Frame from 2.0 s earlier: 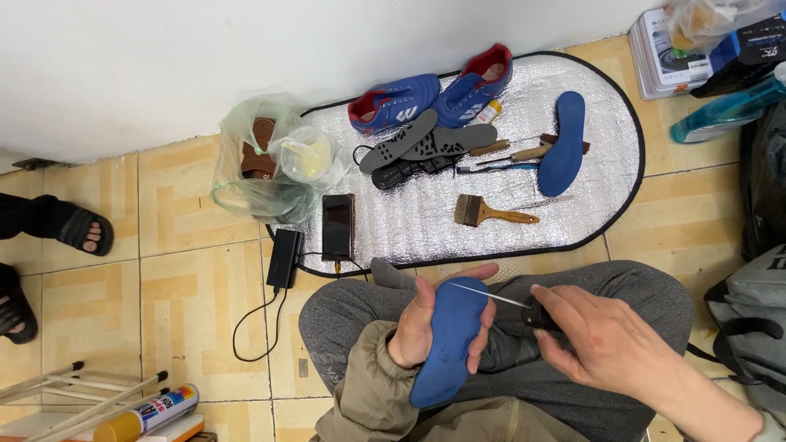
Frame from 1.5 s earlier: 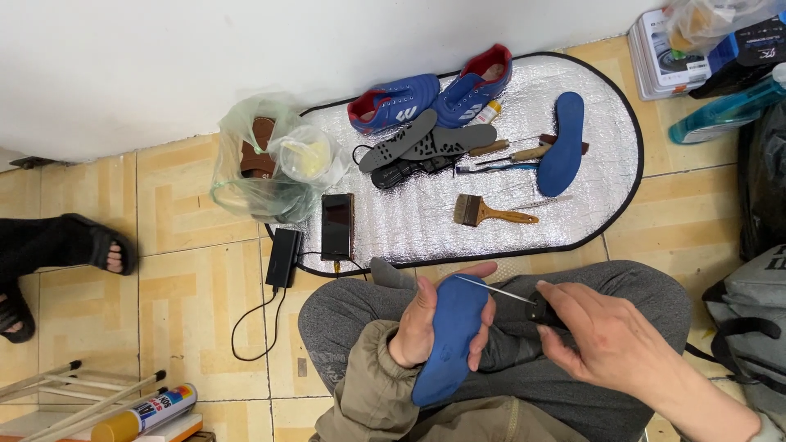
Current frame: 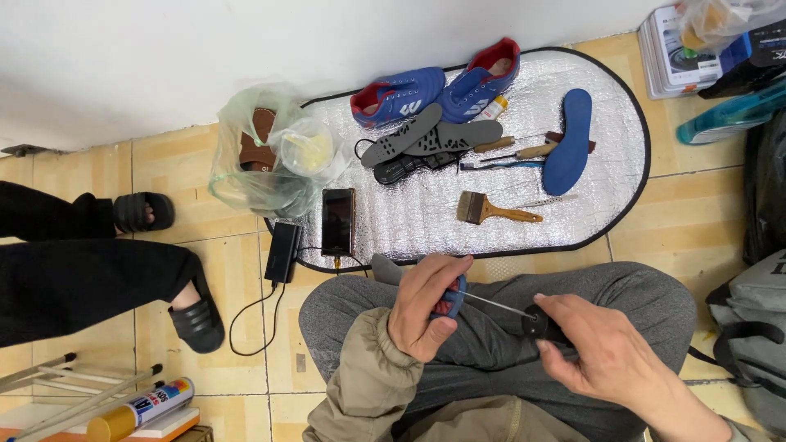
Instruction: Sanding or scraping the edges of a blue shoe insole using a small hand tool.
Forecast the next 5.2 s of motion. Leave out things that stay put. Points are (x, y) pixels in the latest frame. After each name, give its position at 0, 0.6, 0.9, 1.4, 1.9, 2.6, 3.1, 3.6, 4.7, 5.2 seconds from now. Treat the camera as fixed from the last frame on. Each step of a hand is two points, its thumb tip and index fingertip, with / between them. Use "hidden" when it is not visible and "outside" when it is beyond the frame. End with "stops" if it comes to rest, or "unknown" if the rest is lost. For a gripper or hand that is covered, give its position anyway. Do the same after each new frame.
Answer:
black hand tool with thin needle tip: (540, 324) (548, 328) (549, 328) (548, 321) (537, 330) (530, 334) (529, 327) (527, 329) (497, 328) (492, 328)
left hand: (451, 321)/(470, 260) (462, 326)/(471, 264) (462, 325)/(469, 264) (462, 319)/(466, 259) (460, 321)/(468, 260) (459, 320)/(469, 260) (456, 319)/(471, 263) (456, 318)/(471, 263) (417, 283)/(452, 242) (411, 286)/(450, 247)
right hand: (544, 343)/(541, 298) (553, 350)/(546, 303) (554, 350)/(549, 302) (551, 343)/(548, 297) (541, 350)/(533, 305) (534, 353)/(526, 309) (532, 346)/(526, 303) (530, 347)/(525, 305) (494, 343)/(505, 304) (491, 344)/(501, 304)

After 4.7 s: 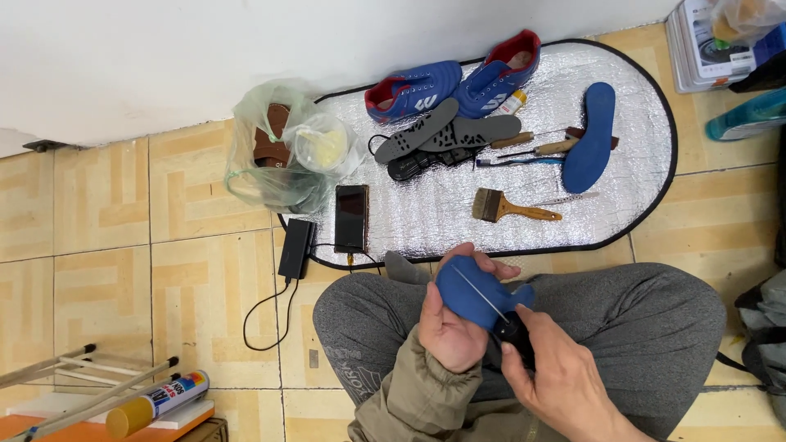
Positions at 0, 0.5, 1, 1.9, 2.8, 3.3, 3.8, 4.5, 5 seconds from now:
blue shoe insole: (476, 295) (469, 297) (470, 299) (472, 301) (515, 314) (518, 320) (534, 313) (524, 304) (517, 294)
black hand tool with thin needle tip: (512, 333) (507, 332) (505, 336) (504, 338) (571, 330) (571, 338) (593, 332) (576, 323) (567, 308)
left hand: (432, 287)/(468, 245) (425, 290)/(465, 250) (424, 292)/(467, 253) (427, 296)/(469, 255) (510, 282)/(496, 268) (492, 272)/(497, 280) (488, 282)/(497, 272) (470, 296)/(495, 260) (472, 273)/(478, 236)
right hand: (509, 348)/(521, 308) (506, 349)/(516, 308) (504, 353)/(514, 312) (502, 355)/(512, 315) (544, 337)/(563, 309) (549, 349)/(563, 317) (578, 339)/(595, 316) (555, 331)/(571, 300) (539, 320)/(551, 288)

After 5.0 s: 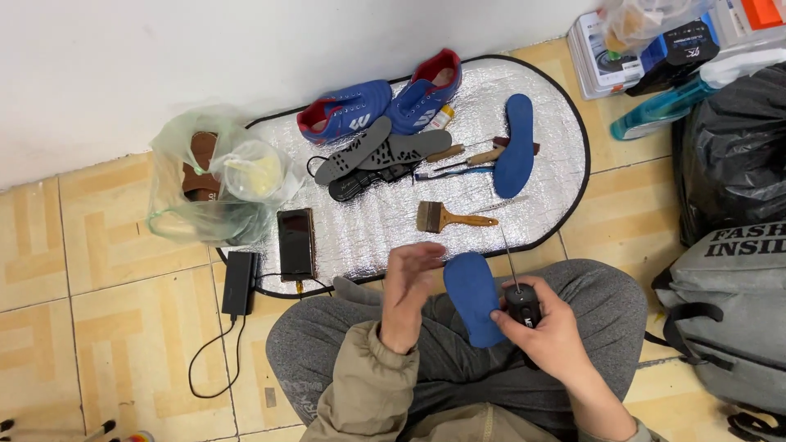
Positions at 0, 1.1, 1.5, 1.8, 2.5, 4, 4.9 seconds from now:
blue shoe insole: (475, 298) (413, 293) (378, 278) (404, 289) (395, 299) (393, 323) (408, 317)
black hand tool with thin needle tip: (522, 306) (484, 339) (492, 348) (489, 347) (489, 353) (523, 343) (456, 342)
left hand: (427, 286)/(429, 249) (444, 294)/(409, 266) (405, 274)/(379, 250) (439, 298)/(409, 257) (423, 308)/(397, 261) (414, 320)/(401, 301) (351, 299)/(407, 263)
right hand: (498, 320)/(506, 288) (488, 354)/(473, 321) (484, 367)/(476, 332) (479, 363)/(473, 330) (479, 369)/(475, 335) (515, 364)/(516, 318) (457, 359)/(457, 314)

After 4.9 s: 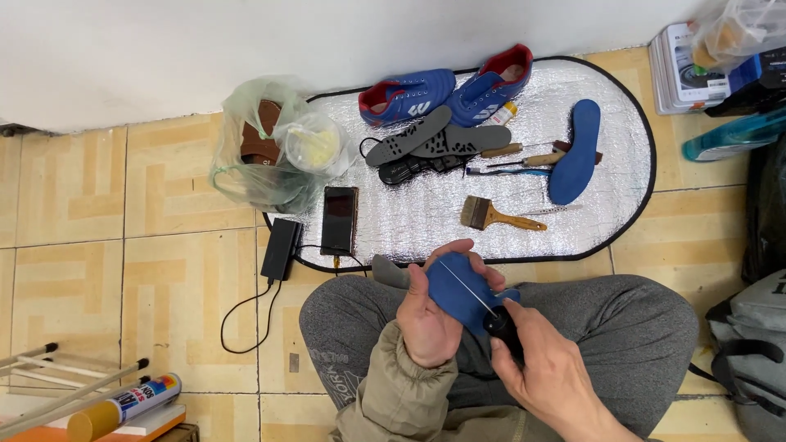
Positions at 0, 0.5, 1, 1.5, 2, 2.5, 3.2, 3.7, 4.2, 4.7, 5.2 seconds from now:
black hand tool with thin needle tip: (501, 328) (498, 324) (494, 331) (493, 333) (490, 335) (486, 335) (485, 332) (482, 335) (484, 335) (479, 338) (476, 339)
right hand: (499, 344)/(506, 301) (497, 340)/(503, 297) (493, 347)/(497, 306) (492, 350)/(495, 310) (490, 350)/(496, 311) (485, 349)/(493, 310) (482, 345)/(490, 309) (479, 350)/(485, 311) (478, 349)/(488, 313) (475, 352)/(483, 314) (473, 354)/(479, 318)

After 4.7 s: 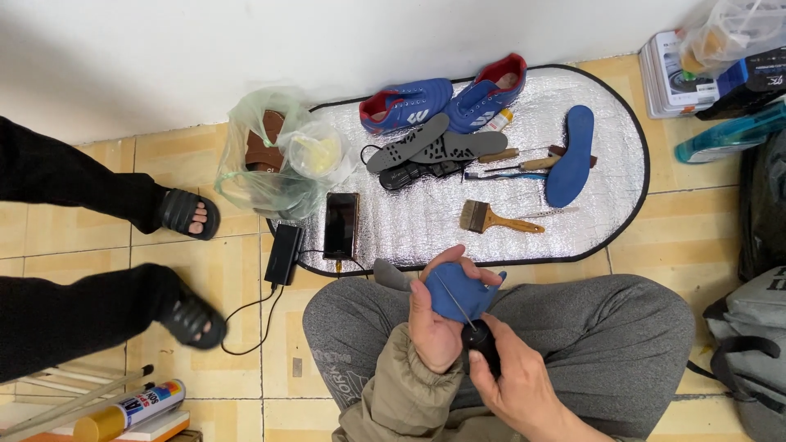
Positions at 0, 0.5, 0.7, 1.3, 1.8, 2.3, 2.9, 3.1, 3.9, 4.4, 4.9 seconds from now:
black hand tool with thin needle tip: (479, 341) (476, 343) (478, 342) (481, 343) (480, 344) (483, 341) (492, 334) stops
left hand: (413, 285)/(457, 248) (412, 283)/(458, 248) (413, 283)/(459, 248) (415, 283)/(462, 248) (416, 282)/(465, 247) (419, 283)/(468, 247) (422, 283)/(468, 247) (420, 285)/(467, 247) (420, 283)/(469, 247) (420, 283)/(469, 247) (409, 282)/(480, 252)
right hand: (475, 355)/(483, 318) (474, 357)/(479, 321) (475, 357)/(480, 319) (479, 355)/(486, 320) (477, 357)/(484, 321) (479, 355)/(484, 319) (487, 349)/(496, 311) (483, 351)/(493, 315) (486, 349)/(495, 311) (485, 350)/(491, 313) (490, 347)/(496, 312)

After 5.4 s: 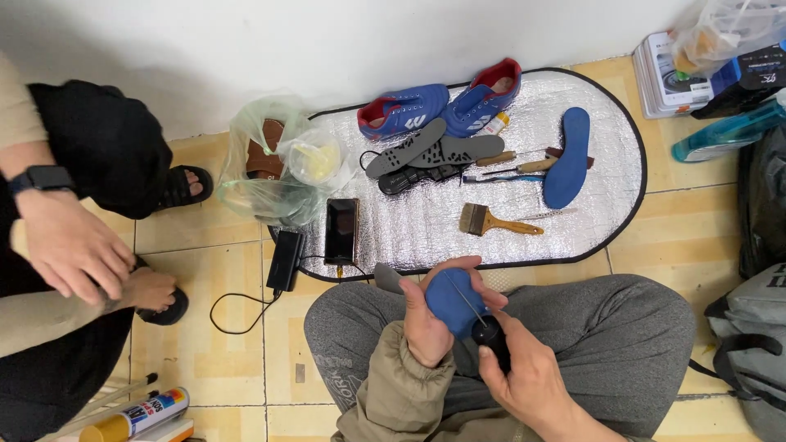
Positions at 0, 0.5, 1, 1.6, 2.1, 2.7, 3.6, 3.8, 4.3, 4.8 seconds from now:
blue shoe insole: (456, 302) (458, 300) (458, 300) (459, 297) (463, 297) (462, 295) (440, 284) (435, 284) (432, 297) (432, 301)
black hand tool with thin needle tip: (490, 336) (488, 336) (487, 337) (484, 340) (493, 335) (485, 338) (499, 331) (503, 331) (509, 336) (510, 340)
left hand: (399, 284)/(475, 259) (417, 272)/(475, 257) (419, 274)/(474, 257) (421, 272)/(476, 255) (426, 269)/(479, 253) (426, 267)/(482, 255) (410, 294)/(467, 253) (407, 303)/(456, 254) (407, 324)/(453, 267) (411, 333)/(452, 268)
right hand: (487, 350)/(492, 312) (485, 352)/(489, 313) (485, 350)/(491, 314) (481, 356)/(486, 320) (489, 349)/(499, 310) (482, 354)/(488, 314) (497, 343)/(504, 306) (502, 348)/(508, 307) (511, 352)/(514, 309) (513, 358)/(515, 315)

